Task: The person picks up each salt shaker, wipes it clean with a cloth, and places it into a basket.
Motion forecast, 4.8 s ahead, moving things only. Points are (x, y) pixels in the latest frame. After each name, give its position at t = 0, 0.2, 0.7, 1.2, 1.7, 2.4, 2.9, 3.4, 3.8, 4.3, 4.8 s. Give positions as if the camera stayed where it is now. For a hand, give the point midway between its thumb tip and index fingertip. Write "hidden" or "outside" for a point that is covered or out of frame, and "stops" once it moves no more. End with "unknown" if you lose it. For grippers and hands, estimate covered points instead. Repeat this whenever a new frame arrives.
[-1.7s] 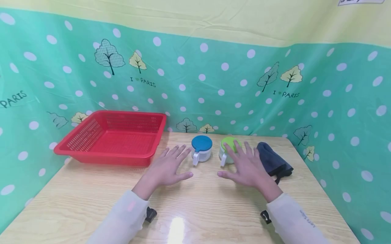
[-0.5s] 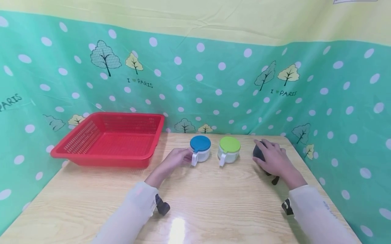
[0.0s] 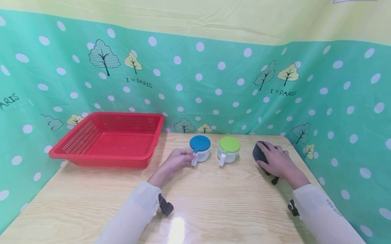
white salt shaker with blue lid: (200, 148) (200, 148) (200, 148) (199, 148) (197, 147) (197, 145) (201, 142) (205, 138) (205, 138) (203, 139) (202, 139)
dark blue-gray cloth: (262, 157) (262, 157) (262, 157) (262, 157) (262, 157) (259, 145) (247, 137) (228, 134) (219, 131) (216, 132) (213, 136)
left hand: (193, 157) (194, 158) (195, 157) (191, 155) (185, 152) (183, 149) (186, 144) (189, 140) stops
right hand: (257, 152) (257, 155) (258, 159) (260, 160) (261, 160) (260, 150) (249, 142) (233, 140) (224, 135) (222, 137) (222, 140)

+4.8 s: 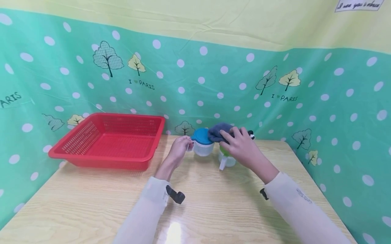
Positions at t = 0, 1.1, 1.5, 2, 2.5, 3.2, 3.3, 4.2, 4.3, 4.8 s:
dark blue-gray cloth: (220, 133) (218, 133) (216, 132) (213, 131) (214, 135) (210, 130) (210, 131) (207, 129) (209, 128) (216, 134)
right hand: (223, 143) (222, 145) (219, 143) (216, 142) (216, 149) (211, 142) (212, 143) (208, 140) (210, 140) (216, 145)

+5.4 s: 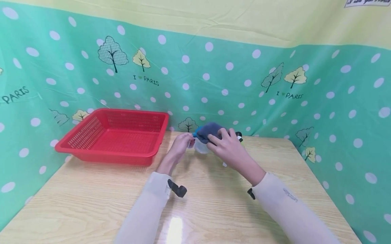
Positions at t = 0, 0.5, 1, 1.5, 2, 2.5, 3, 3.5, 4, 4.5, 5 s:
white salt shaker with blue lid: (202, 143) (205, 141) (205, 139) (202, 137) (200, 135) (203, 135) (199, 133) stops
dark blue-gray cloth: (210, 132) (208, 125) (218, 124) (221, 133) (222, 138) (222, 135) (220, 142) (217, 140) (217, 133) (216, 140) (208, 151)
left hand: (191, 139) (191, 140) (189, 138) (186, 137) (186, 136) (187, 135) (184, 135) stops
right hand: (210, 146) (208, 136) (219, 130) (221, 136) (221, 139) (220, 135) (220, 145) (217, 142) (215, 133) (214, 142) (206, 152)

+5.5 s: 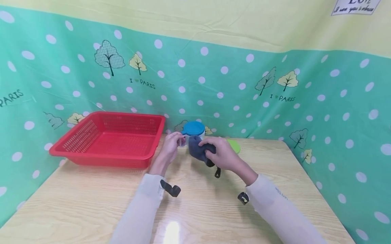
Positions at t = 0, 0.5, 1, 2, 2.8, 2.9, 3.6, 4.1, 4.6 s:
white salt shaker with blue lid: (194, 133) (196, 133) (195, 133) (199, 138) (201, 141) (201, 141) (204, 144) stops
dark blue-gray cloth: (200, 150) (197, 156) (208, 152) (218, 135) (218, 133) (218, 134) (217, 131) (213, 129) (212, 128)
left hand: (180, 136) (182, 136) (179, 136) (181, 138) (182, 139) (183, 140) (185, 142) stops
right hand: (200, 150) (198, 157) (211, 151) (218, 136) (217, 134) (217, 134) (214, 132) stops

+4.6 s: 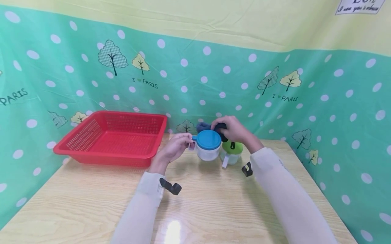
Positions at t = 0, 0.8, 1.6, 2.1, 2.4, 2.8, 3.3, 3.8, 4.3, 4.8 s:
white salt shaker with blue lid: (208, 145) (208, 144) (200, 135) (196, 133) (195, 133) (194, 133) (192, 134) (197, 136) (199, 136) (200, 140)
dark blue-gray cloth: (214, 128) (215, 127) (220, 135) (220, 138) (219, 141) (215, 140) (211, 134) (211, 127) (211, 122) (198, 127)
left hand: (189, 142) (188, 141) (181, 134) (179, 134) (180, 134) (180, 135) (181, 135) (182, 135) stops
right hand: (213, 130) (214, 129) (221, 133) (223, 137) (220, 141) (218, 139) (214, 130) (214, 125) (214, 121) (201, 126)

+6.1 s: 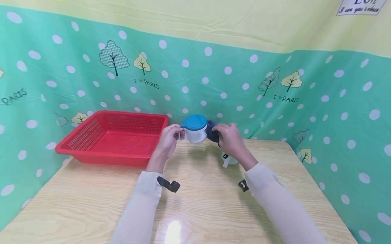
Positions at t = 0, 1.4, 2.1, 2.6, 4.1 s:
dark blue-gray cloth: (213, 133) (201, 145) (207, 142) (201, 144) (201, 143)
right hand: (215, 132) (202, 149) (204, 147) (201, 149) (198, 149)

